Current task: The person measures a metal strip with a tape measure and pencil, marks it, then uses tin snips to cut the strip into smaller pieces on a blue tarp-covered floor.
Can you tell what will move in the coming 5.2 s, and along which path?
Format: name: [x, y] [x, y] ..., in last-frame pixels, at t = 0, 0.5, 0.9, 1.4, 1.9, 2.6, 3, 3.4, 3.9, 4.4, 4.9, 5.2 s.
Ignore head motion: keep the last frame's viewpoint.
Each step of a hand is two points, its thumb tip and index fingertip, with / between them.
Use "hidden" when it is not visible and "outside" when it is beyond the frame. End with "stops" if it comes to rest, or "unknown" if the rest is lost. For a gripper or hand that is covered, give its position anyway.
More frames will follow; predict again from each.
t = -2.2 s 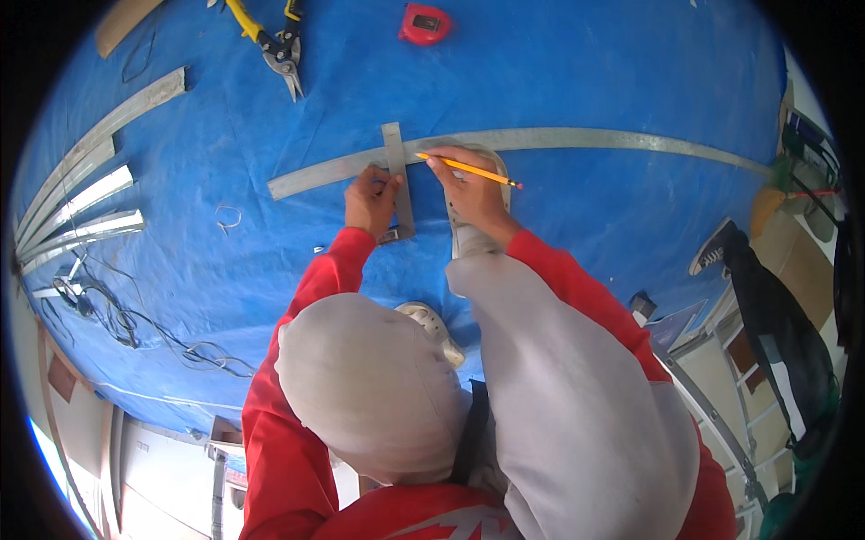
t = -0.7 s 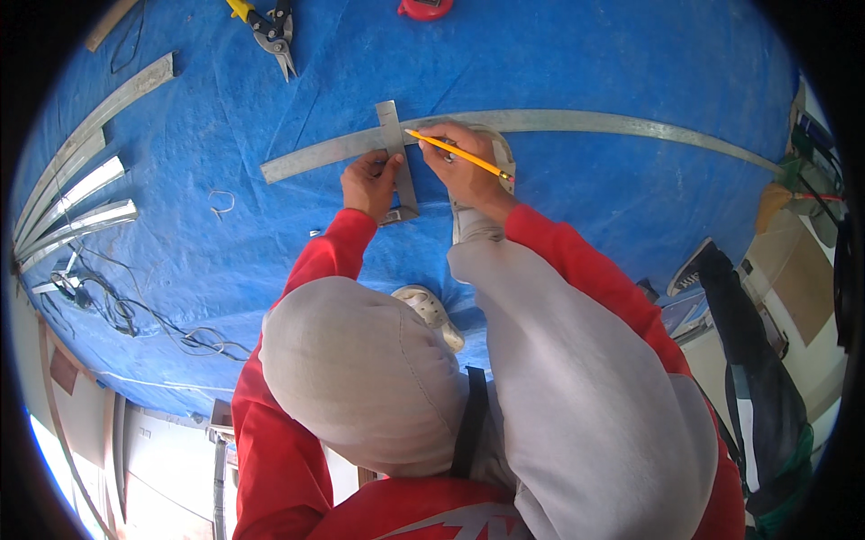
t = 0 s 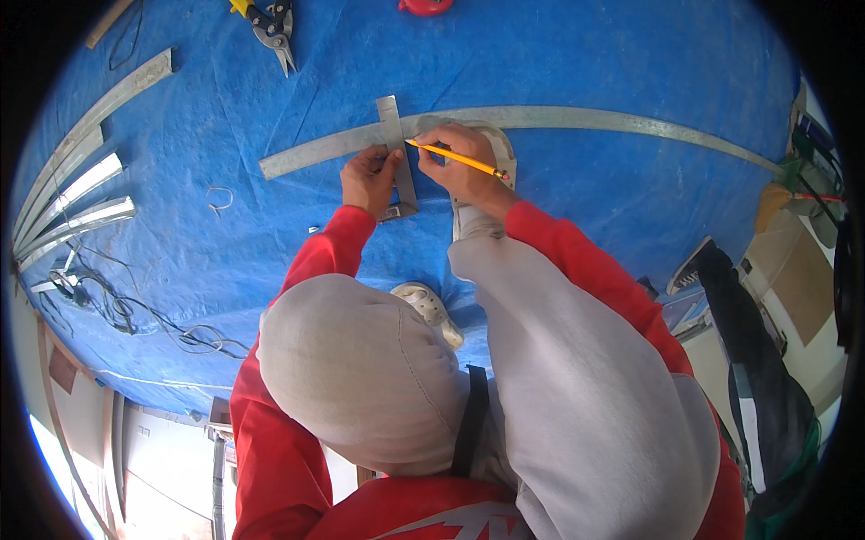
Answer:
metal try square: [400, 162] [401, 161] [402, 161] [403, 161] [404, 161] [405, 161] [403, 159] [326, 211] [306, 196] [304, 194] [375, 199] [401, 187]
yellow pencil: [457, 158] [457, 158] [458, 157] [457, 156] [456, 145] [455, 145] [487, 140] [548, 111] [513, 111] [506, 120] [507, 133] [506, 133]
left hand: [400, 153]/[393, 156] [400, 152]/[395, 154] [400, 151]/[398, 155] [401, 151]/[398, 155] [402, 152]/[398, 155] [403, 150]/[399, 155] [402, 152]/[395, 156] [325, 205]/[323, 206] [303, 189]/[300, 195] [300, 189]/[297, 192] [374, 192]/[370, 198] [402, 179]/[395, 182]
right hand: [421, 150]/[422, 145] [420, 150]/[422, 144] [421, 149]/[423, 143] [421, 147]/[422, 142] [419, 135]/[419, 128] [419, 135]/[418, 126] [441, 139]/[445, 137] [525, 108]/[512, 99] [519, 125]/[507, 100] [518, 125]/[511, 104] [518, 132]/[509, 125] [519, 133]/[508, 127]

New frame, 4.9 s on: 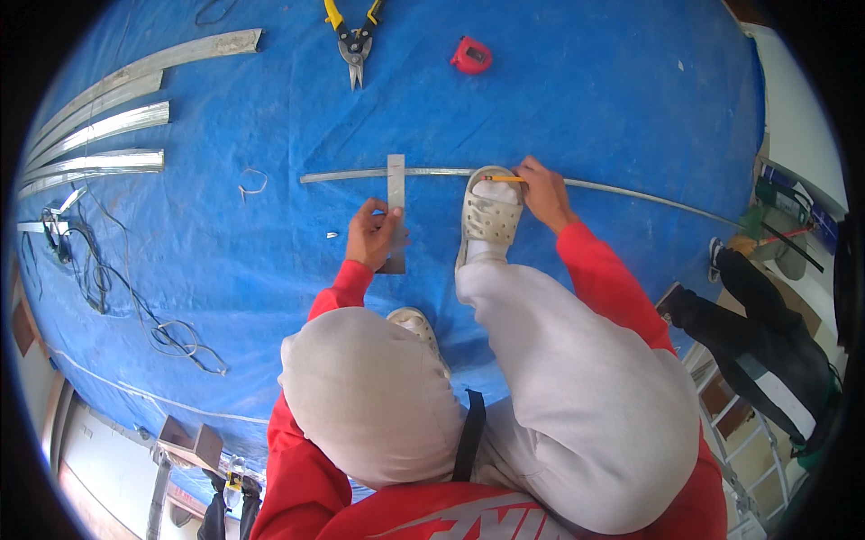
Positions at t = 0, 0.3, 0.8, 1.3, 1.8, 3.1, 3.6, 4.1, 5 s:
metal try square: [396, 216] [419, 210] stops
yellow pencil: [511, 180] [511, 178] [510, 183] [511, 158] [489, 180] [482, 198] stops
left hand: [396, 209]/[390, 215] [422, 202]/[414, 207] [423, 198]/[415, 200] [425, 198]/[418, 201] [425, 198]/[422, 200] stops
right hand: [520, 179]/[513, 172] [521, 179]/[512, 173] [524, 183]/[512, 178] [520, 168]/[505, 157] [459, 173]/[455, 177] [452, 187]/[457, 183] stops

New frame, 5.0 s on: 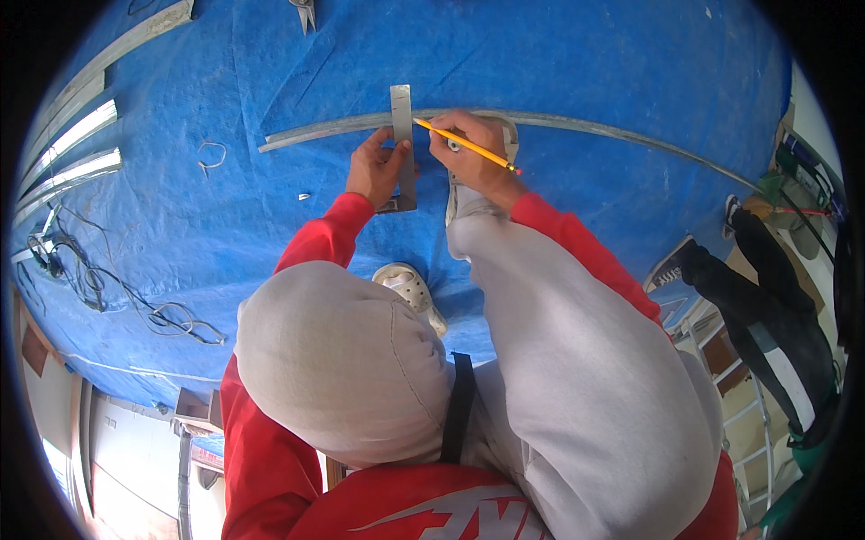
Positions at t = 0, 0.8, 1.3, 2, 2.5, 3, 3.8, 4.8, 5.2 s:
long metal channel strip: [520, 117] [520, 117] [516, 102] [521, 94] [522, 91] [521, 102] [527, 100] [522, 97] [533, 96]
metal try square: [404, 151] [320, 185] [313, 178] [314, 178] [313, 178] [339, 172] [386, 130] [397, 120] [378, 101]
yellow pencil: [468, 144] [523, 128] [534, 104] [531, 110] [528, 106] [518, 104] [516, 104] [512, 98] [505, 93]
left hand: [407, 142]/[407, 140] [324, 181]/[323, 180] [315, 175]/[316, 177] [316, 173]/[317, 177] [315, 172]/[316, 175] [340, 168]/[343, 172] [390, 126]/[388, 131] [400, 112]/[399, 116] [385, 96]/[384, 100]
right hand: [432, 132]/[437, 127] [490, 112]/[479, 109] [538, 111]/[532, 100] [539, 113]/[528, 84] [537, 108]/[526, 85] [525, 105]/[520, 95] [529, 101]/[526, 96] [521, 100]/[522, 94] [516, 95]/[517, 91]

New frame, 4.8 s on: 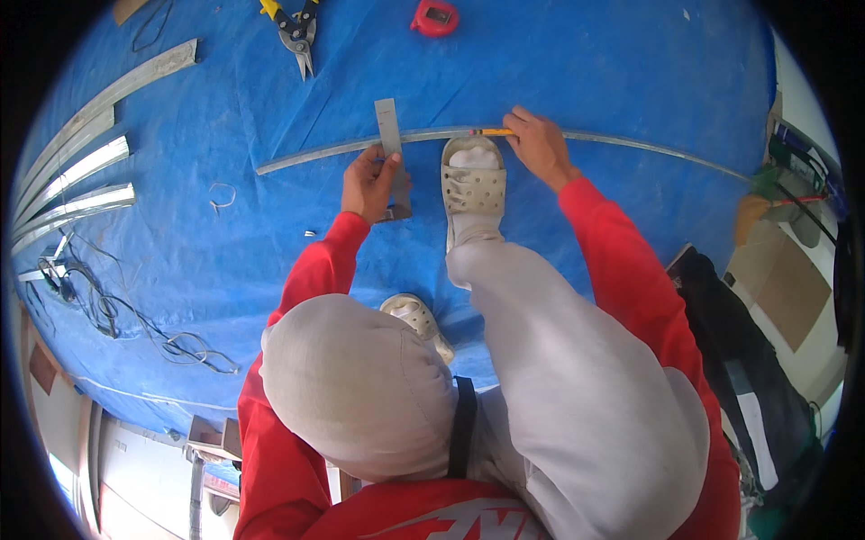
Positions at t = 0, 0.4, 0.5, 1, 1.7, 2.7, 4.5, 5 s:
long metal channel strip: [511, 131] [522, 129] [522, 128] [526, 120] [513, 128] [502, 130] stops
metal try square: [395, 161] [378, 147] [377, 151] [383, 145] [378, 151] [389, 165] stops
yellow pencil: [501, 132] [495, 127] [493, 123] [507, 103] [513, 120] [454, 159] stops
left hand: [397, 154]/[396, 157] [381, 139]/[381, 142] [381, 138]/[381, 142] [391, 123]/[387, 129] [385, 142]/[384, 149] [393, 159]/[394, 163] stops
right hand: [510, 133]/[511, 128] [506, 128]/[507, 124] [505, 129]/[506, 123] [508, 125]/[511, 111] [512, 125]/[507, 113] [423, 149]/[428, 142] stops

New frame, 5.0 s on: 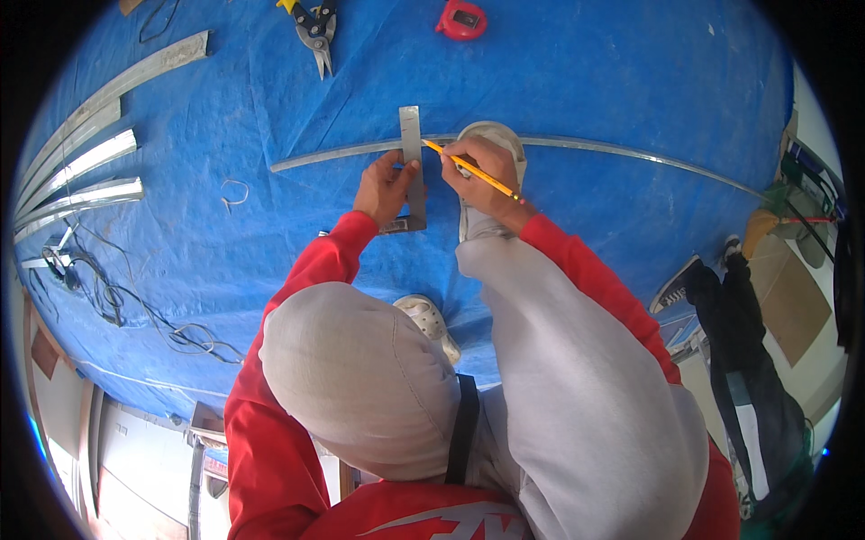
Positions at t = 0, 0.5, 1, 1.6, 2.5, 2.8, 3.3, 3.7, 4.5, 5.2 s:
metal try square: [414, 170] [412, 171] [348, 212] [277, 222] stops
yellow pencil: [473, 170] [480, 173] [491, 159] [484, 76] [505, 45] stops
yellow-handled tin snips: [315, 24] [315, 24] [315, 24] [315, 24] [372, 51] [412, 173] [413, 212] [377, 194] [435, 207] [428, 208]
left hand: [416, 163]/[417, 166] [412, 166]/[411, 169] [349, 208]/[349, 213] [285, 199]/[257, 197] [360, 54]/[369, 18] [411, 206]/[450, 188] [416, 252]/[431, 223] [415, 238]/[402, 192] [451, 247]/[436, 215] [445, 250]/[431, 223]
right hand: [446, 158]/[449, 153] [450, 164]/[455, 161] [471, 138]/[462, 146] [491, 87]/[502, 80] [534, 45]/[491, 58] [456, 210]/[424, 212] [422, 303]/[428, 280] [381, 256]/[385, 215] [413, 258]/[431, 219] [407, 248]/[419, 222]

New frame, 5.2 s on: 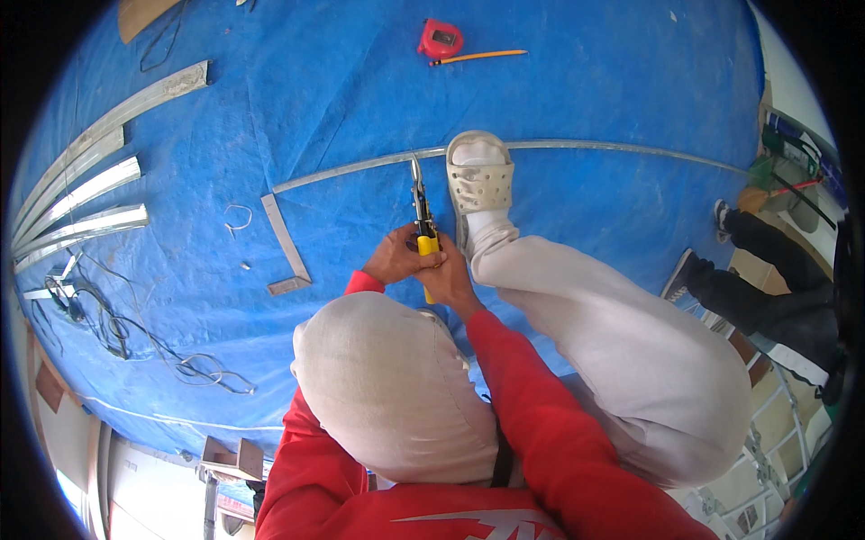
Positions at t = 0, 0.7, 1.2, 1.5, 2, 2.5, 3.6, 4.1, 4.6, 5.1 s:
left hand: [444, 258]/[429, 236] [444, 257]/[431, 231] [450, 255]/[431, 230] [452, 255]/[433, 230] [452, 257]/[433, 251] [452, 257]/[433, 252] [381, 167]/[377, 152] [368, 154]/[379, 147] [376, 147]/[377, 145] [377, 150]/[376, 145]
right hand: [407, 261]/[417, 235] [406, 263]/[414, 234] [408, 261]/[424, 233] [410, 259]/[423, 235] [414, 259]/[421, 244] [415, 254]/[423, 246] [415, 262]/[427, 253] [412, 258]/[424, 250] [409, 257]/[421, 251] [412, 256]/[427, 244]

